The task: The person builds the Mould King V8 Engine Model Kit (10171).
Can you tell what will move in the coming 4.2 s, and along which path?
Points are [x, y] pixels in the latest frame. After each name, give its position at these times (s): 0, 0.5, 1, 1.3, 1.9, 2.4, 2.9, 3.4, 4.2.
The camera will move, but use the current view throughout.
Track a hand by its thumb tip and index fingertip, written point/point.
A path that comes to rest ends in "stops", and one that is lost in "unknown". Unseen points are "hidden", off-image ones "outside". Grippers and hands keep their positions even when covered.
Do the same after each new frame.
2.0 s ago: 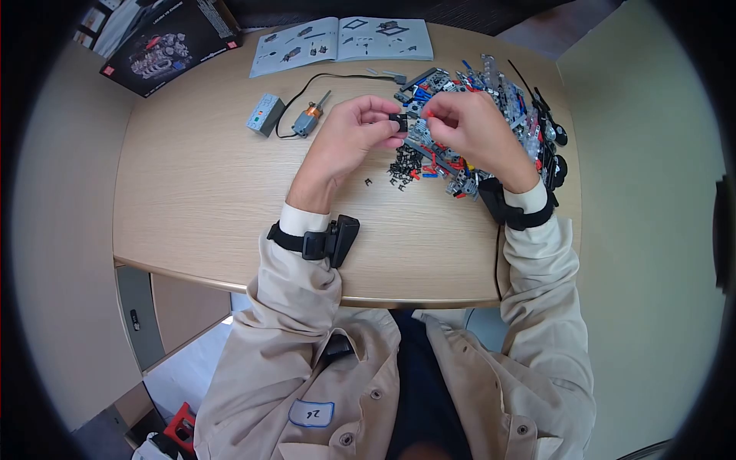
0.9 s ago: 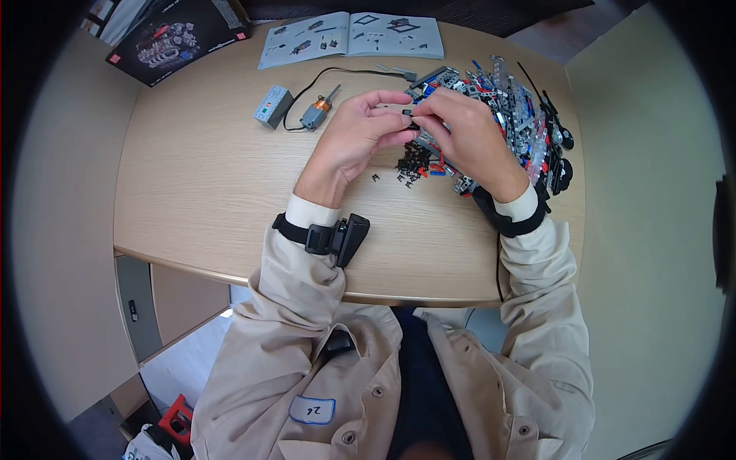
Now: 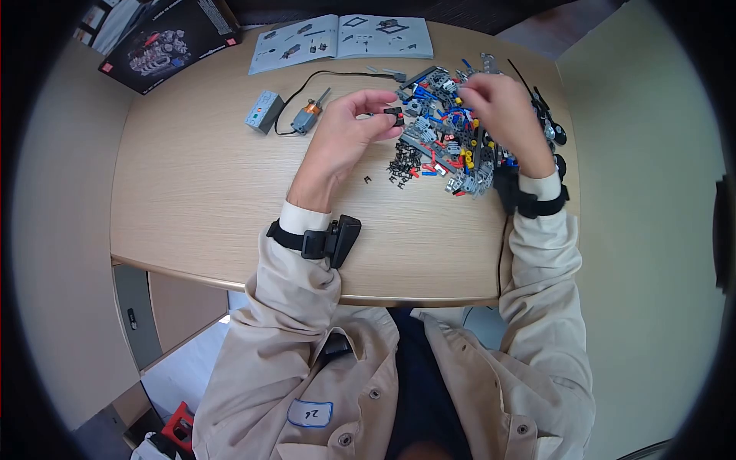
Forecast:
small red pin: hidden hidden hidden hidden hidden [481, 83] [403, 104] hidden hidden
right hand: [461, 92]/[465, 92] [484, 113]/[478, 108] [487, 112]/[481, 107] [494, 105]/[488, 99] [485, 109]/[482, 104] [485, 82]/[484, 80] [412, 103]/[406, 95] [401, 108]/[402, 104] [404, 109]/[411, 109]

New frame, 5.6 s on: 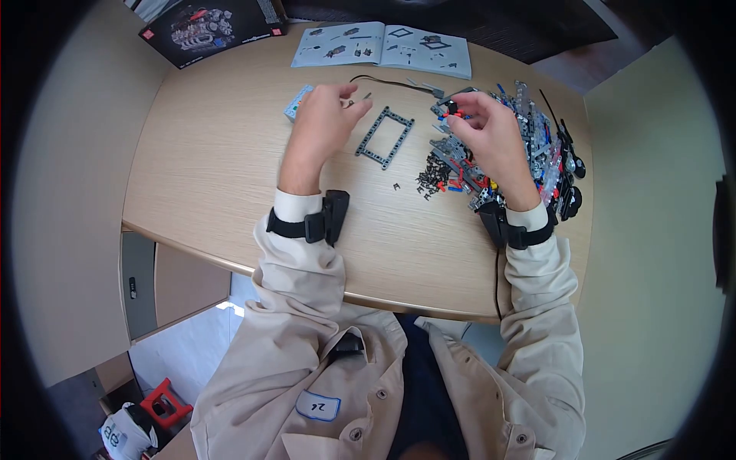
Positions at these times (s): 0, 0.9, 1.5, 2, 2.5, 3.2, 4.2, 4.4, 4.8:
black connector block: [451, 107] [451, 91] [444, 101] [423, 114] [419, 115] [421, 106] [430, 106] [426, 101] [416, 101]
small red pin: [455, 115] [447, 96] [446, 110] [430, 122] [416, 125] [420, 120] [432, 105] stops
small red pin: hidden [447, 86] [437, 99] [416, 111] [421, 107] [428, 101] [432, 96] [421, 95] [419, 95]
gray and orange motor with cable: hidden [397, 118] [388, 118] [393, 125] [393, 130] [396, 128] [406, 131] stops
left hand: [367, 99]/[351, 84] [398, 109]/[411, 98] [383, 90]/[410, 102] [393, 89]/[409, 111] [400, 93]/[406, 123] [402, 93]/[412, 118] [406, 93]/[425, 111] [408, 94]/[428, 98] [400, 89]/[422, 85]
right hand: [451, 116]/[454, 96] [456, 92]/[445, 77] [447, 109]/[440, 87] [429, 123]/[423, 101] [426, 123]/[421, 102] [428, 111]/[427, 96] [442, 96]/[445, 96] [438, 104]/[440, 95] [427, 110]/[424, 94]

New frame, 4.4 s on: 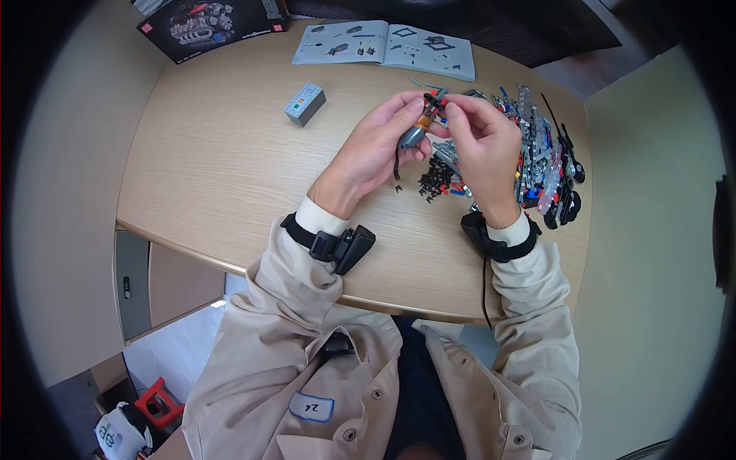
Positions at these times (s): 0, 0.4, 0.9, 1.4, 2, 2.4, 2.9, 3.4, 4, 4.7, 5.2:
black connector block: [434, 103] [424, 104] [424, 110] [424, 113] [416, 96] [411, 87] [384, 83] [333, 68] [378, 84] [390, 95] [404, 102]
small red pin: [442, 105] [439, 107] [436, 109] [433, 111] hidden hidden hidden [342, 62] [365, 73] [392, 88] [406, 95]
small red pin: [429, 97] [427, 97] [424, 98] [423, 102] [413, 87] [407, 79] [379, 76] [329, 62] [375, 77] [386, 86] [401, 93]
gray and orange motor with cable: [415, 132] [414, 132] [414, 133] [415, 135] [406, 141] [409, 112] [383, 111] [330, 85] [374, 110] [380, 117] [390, 123]
left hand: [417, 96]/[435, 100] [409, 90]/[429, 86] [408, 87]/[429, 87] [409, 85]/[428, 97] [416, 101]/[426, 105] [395, 88]/[411, 76] [394, 88]/[387, 78] [349, 67]/[347, 70] [375, 79]/[385, 80] [374, 80]/[392, 93] [389, 85]/[406, 98]
right hand: [446, 107]/[447, 98] [435, 113]/[432, 97] [435, 118]/[434, 106] [436, 120]/[437, 108] [459, 104]/[453, 91] [442, 116]/[437, 104] [455, 131]/[454, 129] [479, 147]/[481, 144] [497, 180]/[498, 174] [476, 150]/[480, 148] [434, 112]/[437, 106]

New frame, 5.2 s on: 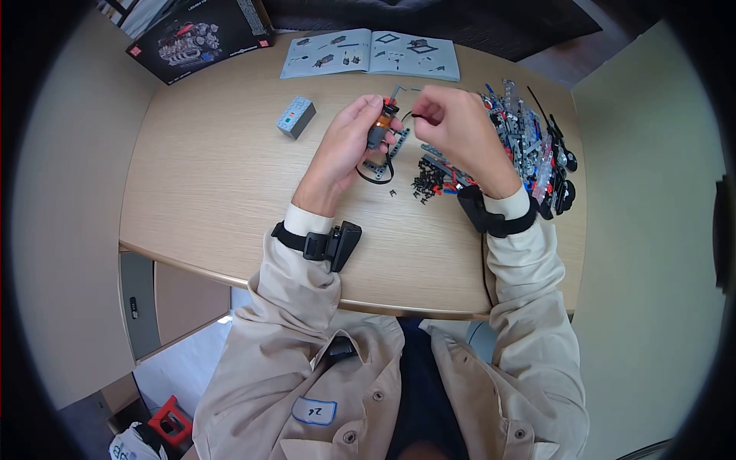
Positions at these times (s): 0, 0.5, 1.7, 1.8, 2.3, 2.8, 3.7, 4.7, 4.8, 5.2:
black connector block: [390, 108] [393, 109] [401, 104] [403, 103] [406, 104] [399, 107] [391, 103] [394, 102] [395, 101] [400, 105]
small red pin: [391, 101] [393, 101] [407, 99] [409, 98] [414, 98] hidden hidden hidden hidden hidden
small red pin: [386, 100] [389, 100] hidden hidden [405, 95] [400, 100] [391, 94] [395, 93] [396, 93] [403, 98]
gray and orange motor with cable: [378, 130] [380, 131] [392, 129] [394, 128] [396, 128] [389, 133] [377, 118] [384, 119] [385, 119] [389, 123]
small black pin: [414, 115] [398, 115] [413, 109] [415, 107] [420, 108] [407, 112] stops
left hand: [374, 93]/[392, 104] [379, 94]/[395, 101] [386, 108]/[401, 95] [379, 106]/[402, 92] [379, 105]/[401, 91] [393, 107]/[401, 97] [396, 114]/[393, 90] unknown
right hand: [420, 116]/[422, 109] [406, 114]/[411, 113] [418, 107]/[418, 109] [420, 106]/[419, 107] [423, 107]/[421, 109] [416, 110]/[415, 111] [409, 106]/[411, 104] [411, 101]/[413, 100] [412, 102]/[414, 100] [410, 110]/[419, 109]

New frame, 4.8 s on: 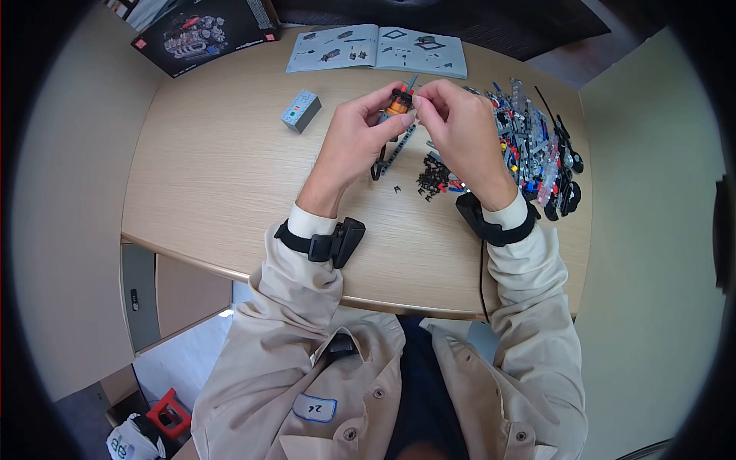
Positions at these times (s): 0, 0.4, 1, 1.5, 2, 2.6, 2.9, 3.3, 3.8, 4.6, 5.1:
black connector block: [401, 97] [407, 100] [406, 108] [405, 106] [408, 107] [411, 106] [410, 106] [408, 105] [362, 79] [154, 85] [378, 75]
small red pin: [403, 89] [410, 93] [407, 99] [405, 98] [409, 99] [408, 96] [408, 97] [407, 96] [358, 71] [146, 82] [374, 71]
gray and orange motor with cable: [391, 114] [395, 118] [392, 121] [391, 118] [397, 125] [400, 131] [400, 133] [399, 131] [357, 105] [168, 107] [369, 90]
gray rectangular frame piece: [391, 147] [391, 147] [391, 147] [391, 147] [391, 147] [391, 147] [391, 147] [391, 147] [391, 147] [367, 145] [370, 115]
small black pin: hidden hidden hidden hidden [443, 114] [423, 108] [421, 108] [416, 108] [374, 81] hidden hidden
left hand: [410, 113]/[405, 86] [412, 123]/[407, 90] [411, 122]/[406, 98] [410, 117]/[407, 97] [410, 116]/[409, 97] [412, 113]/[420, 101] [412, 113]/[419, 103] [410, 113]/[420, 104] [371, 90]/[371, 73] [169, 79]/[148, 79] [380, 84]/[373, 60]
right hand: [419, 97]/[421, 96] [417, 105]/[426, 105] [473, 149]/[480, 145] [471, 153]/[482, 147] [452, 117]/[450, 116] [430, 103]/[426, 99] [430, 103]/[427, 99] [422, 106]/[423, 103] [408, 112]/[418, 109] [412, 123]/[417, 118] [418, 97]/[420, 88]

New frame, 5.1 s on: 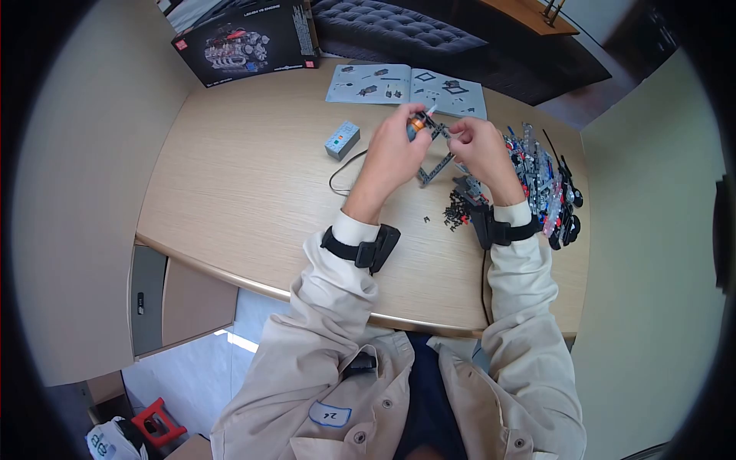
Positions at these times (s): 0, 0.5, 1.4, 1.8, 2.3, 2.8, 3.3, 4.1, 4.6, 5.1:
black connector block: [423, 118] [416, 127] [423, 131] [426, 134] [433, 140] [440, 147] [450, 134] hidden hidden hidden
small red pin: hidden hidden [434, 135] [434, 134] hidden hidden hidden [412, 167] hidden hidden
small red pin: [420, 114] [416, 121] [428, 125] [429, 127] hidden hidden hidden [400, 164] hidden hidden
gray and orange motor with cable: [414, 130] [408, 141] [410, 143] [412, 146] [417, 150] [423, 154] [432, 135] [417, 135] [424, 176] [419, 172]
gray rectangular frame piece: [431, 155] [429, 149] [438, 154] [439, 152] [437, 153] [436, 155] [438, 136] [425, 138] [422, 176] [418, 173]
left hand: [425, 126]/[419, 104] [424, 145]/[415, 121] [427, 150]/[422, 120] [428, 151]/[423, 122] [434, 154]/[430, 127] [437, 160]/[417, 125] [427, 137]/[406, 108] [416, 131]/[419, 130] [423, 177]/[430, 165] [416, 171]/[420, 155]
right hand: [451, 139]/[452, 131] [439, 139]/[433, 138] [444, 133]/[434, 135] [444, 131]/[433, 135] [433, 126]/[430, 143] [438, 130]/[433, 143] [445, 120]/[441, 134] [440, 121]/[426, 137] [455, 88]/[418, 106] [461, 78]/[438, 72]

